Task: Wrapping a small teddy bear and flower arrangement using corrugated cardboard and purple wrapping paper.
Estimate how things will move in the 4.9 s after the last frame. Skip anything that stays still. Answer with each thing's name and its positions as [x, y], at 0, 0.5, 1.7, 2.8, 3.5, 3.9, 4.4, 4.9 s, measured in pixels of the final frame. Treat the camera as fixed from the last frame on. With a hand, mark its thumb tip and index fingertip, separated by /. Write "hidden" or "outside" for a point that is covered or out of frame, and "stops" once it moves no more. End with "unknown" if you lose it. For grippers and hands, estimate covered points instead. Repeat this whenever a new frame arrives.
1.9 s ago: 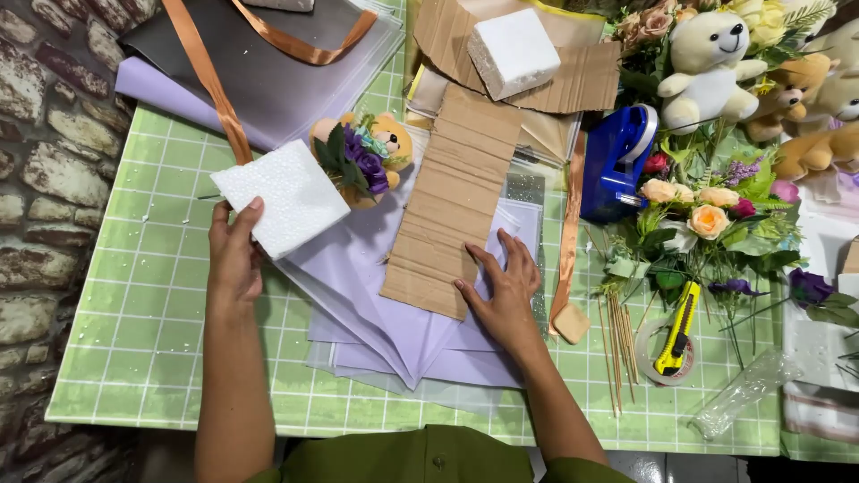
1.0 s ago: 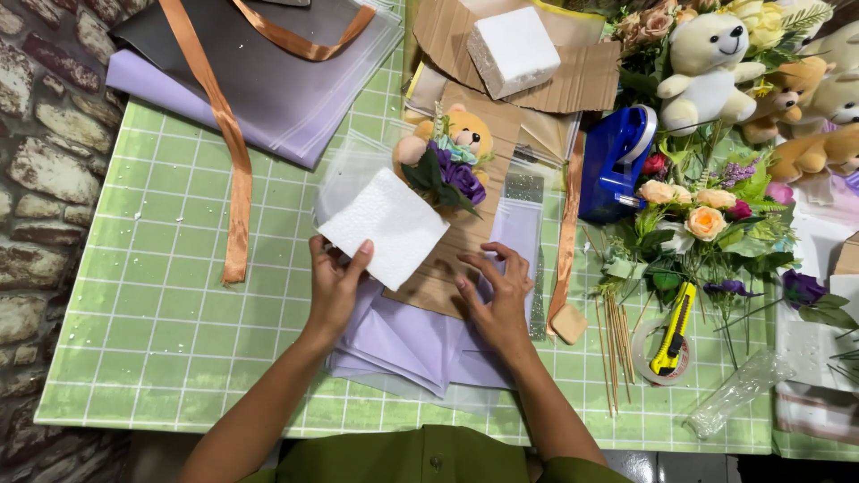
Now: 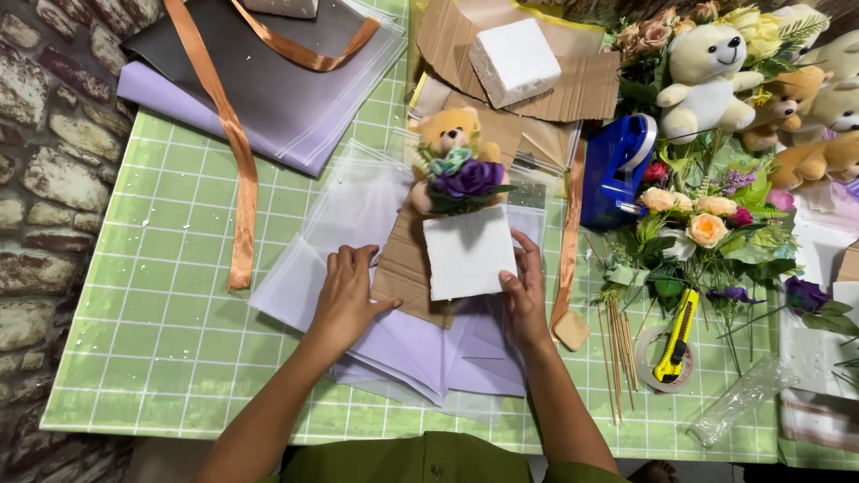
teddy bear and flower arrangement on foam block: [463, 208] [397, 237] [390, 224] [390, 215] [384, 202] stops
corrugated cardboard strip: [440, 221] [454, 193] [454, 193] [451, 186] [442, 182] [442, 182] [444, 180] [447, 169]
left hand: [394, 306]/[374, 249] [412, 311]/[385, 299] [443, 344]/[424, 296] [404, 293]/[402, 289] [402, 304]/[409, 289] [391, 299]/[401, 290] [399, 288]/[399, 287] [408, 252]/[403, 251]
right hand: [504, 271]/[513, 233] [495, 220]/[479, 214] [454, 235]/[462, 193] [440, 274]/[437, 209] [433, 258]/[429, 196] [428, 258]/[419, 200] stops

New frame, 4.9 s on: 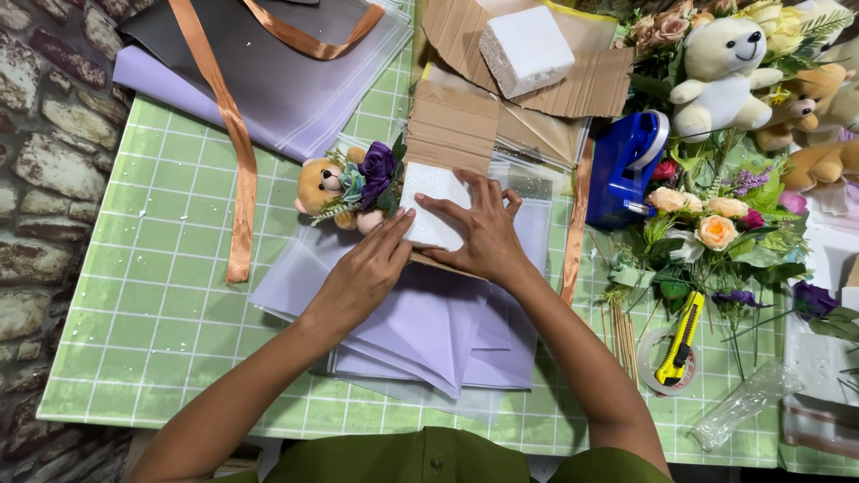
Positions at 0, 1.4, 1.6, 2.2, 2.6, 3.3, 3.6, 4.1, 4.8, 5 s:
left hand: [408, 250]/[403, 249] [411, 227]/[401, 234] [410, 228]/[401, 235] [403, 240]/[416, 221] [406, 243]/[414, 218] [408, 254]/[412, 219] [412, 256]/[413, 220] [419, 250]/[435, 221] stops
right hand: [423, 255]/[419, 202] [448, 249]/[471, 252] [451, 246]/[478, 252] [451, 247]/[476, 245] [450, 247]/[476, 244] [436, 270]/[418, 173] [442, 266]/[416, 174] [433, 259]/[429, 179] [468, 162]/[513, 111] [455, 160]/[467, 145]

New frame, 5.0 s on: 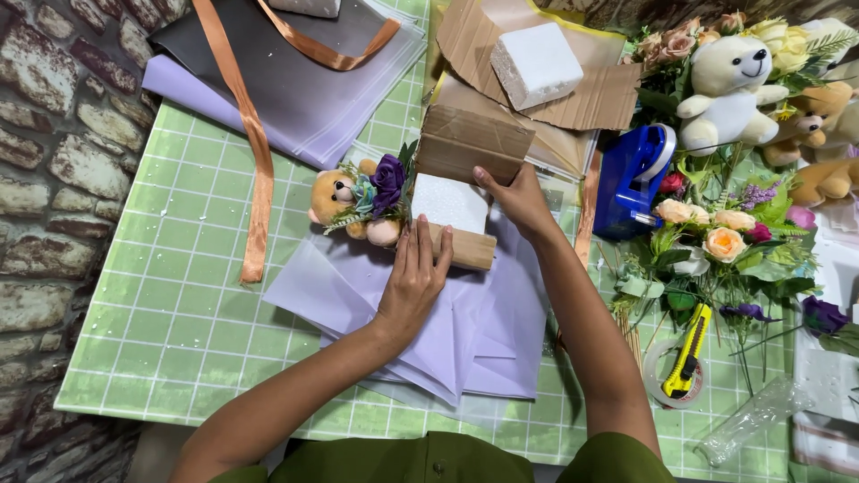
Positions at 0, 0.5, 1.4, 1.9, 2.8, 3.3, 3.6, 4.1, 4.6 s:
corrugated cardboard strip: [464, 178] [465, 182] [449, 219] [453, 207] stops
left hand: [429, 257]/[447, 231] [431, 250]/[447, 232] [423, 245]/[425, 245] [427, 239]/[423, 239] [426, 241]/[414, 217] [434, 253]/[418, 227] [436, 250]/[417, 222] [455, 249]/[461, 230] [451, 252]/[465, 232]
right hand: [466, 169]/[478, 154] [477, 178]/[477, 166] [472, 244]/[453, 214] [451, 219]/[442, 211] [441, 240]/[437, 219] [440, 286]/[447, 184] [448, 272]/[443, 172] [451, 275]/[443, 178] [450, 267]/[463, 226]

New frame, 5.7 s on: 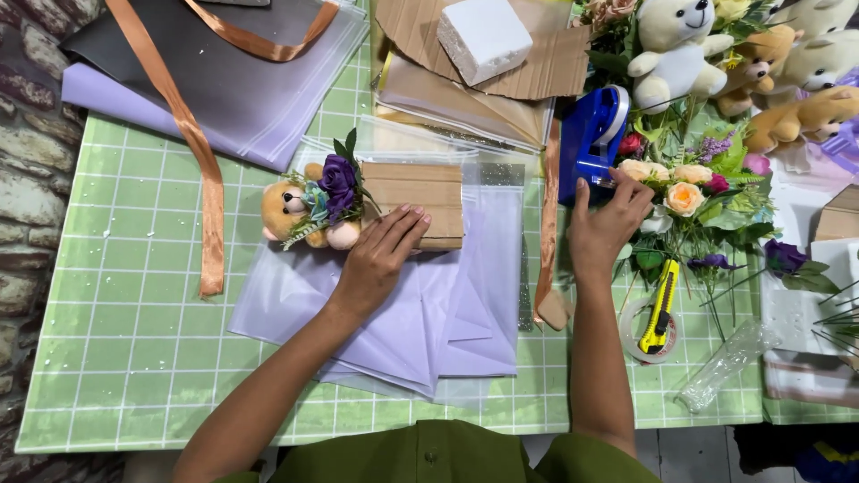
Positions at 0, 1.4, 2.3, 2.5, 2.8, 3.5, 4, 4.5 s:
small piece of clear tape: hidden [614, 200] [460, 238] [456, 238] [455, 238] [453, 241] hidden hidden
left hand: [417, 241]/[427, 218] [419, 249]/[427, 220] [420, 242]/[440, 220] [421, 244]/[438, 224] [422, 247]/[439, 224] [423, 249]/[453, 227] [426, 250]/[455, 231] [431, 252]/[455, 230]
right hand: [583, 181]/[609, 173] [607, 208]/[603, 208] [459, 256]/[457, 243] [464, 256]/[502, 214] [458, 256]/[467, 229] [458, 257]/[465, 232] [452, 264]/[464, 240] [451, 261]/[469, 229]

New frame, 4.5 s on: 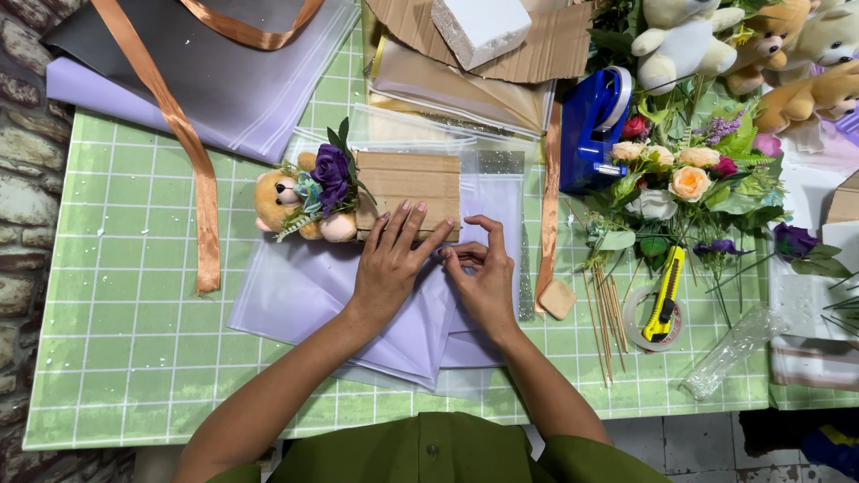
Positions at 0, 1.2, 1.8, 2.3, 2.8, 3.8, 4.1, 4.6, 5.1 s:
blue tape dispenser: [593, 130] [593, 130] [593, 130] [596, 128] [586, 150] [580, 171] stops
small piece of clear tape: hidden hidden hidden hidden hidden hidden hidden [599, 222] [412, 234]
left hand: [428, 243]/[453, 221] [421, 238]/[450, 218] [419, 238]/[448, 220] [415, 236]/[447, 218] [416, 237]/[446, 220] [416, 235]/[446, 220] [416, 236]/[448, 220] [408, 231]/[430, 211] [391, 232]/[406, 209]
right hand: [449, 252]/[467, 219] [444, 244]/[461, 224] [443, 243]/[460, 228] [571, 171]/[639, 159] [576, 195]/[630, 181] [612, 216]/[605, 224] [590, 238]/[591, 244] [605, 232]/[604, 234] [412, 237]/[410, 231]

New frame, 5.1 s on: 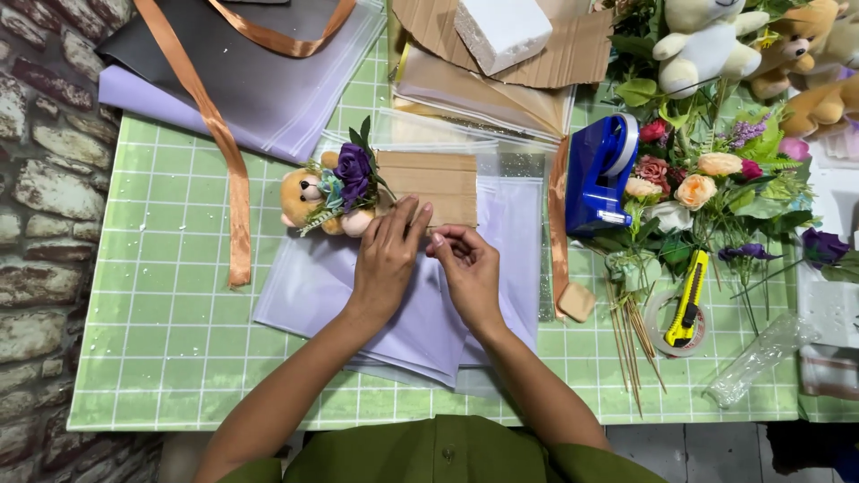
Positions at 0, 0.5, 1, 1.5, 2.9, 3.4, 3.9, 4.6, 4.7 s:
teddy bear and flower arrangement on foam block: [349, 192] [349, 191] [350, 190] [350, 190] [351, 187] [351, 187] [351, 187] [370, 175] [376, 177]
corrugated cardboard strip: [425, 192] [425, 192] [427, 192] [427, 192] [427, 190] [427, 191] [427, 190] [451, 181] [453, 184]
left hand: [415, 230]/[430, 208] [414, 225]/[422, 205] [411, 227]/[427, 204] [419, 231]/[429, 219] [419, 231]/[440, 214] [426, 229]/[438, 217] [421, 227]/[433, 209] [428, 225]/[423, 198] [431, 225]/[423, 200]
right hand: [435, 235]/[433, 229] [444, 238]/[503, 197] [438, 239]/[480, 195] [440, 240]/[482, 192] [439, 241]/[475, 192] [439, 233]/[483, 181] [463, 226]/[493, 208] [488, 215]/[485, 224] [489, 216]/[485, 225]

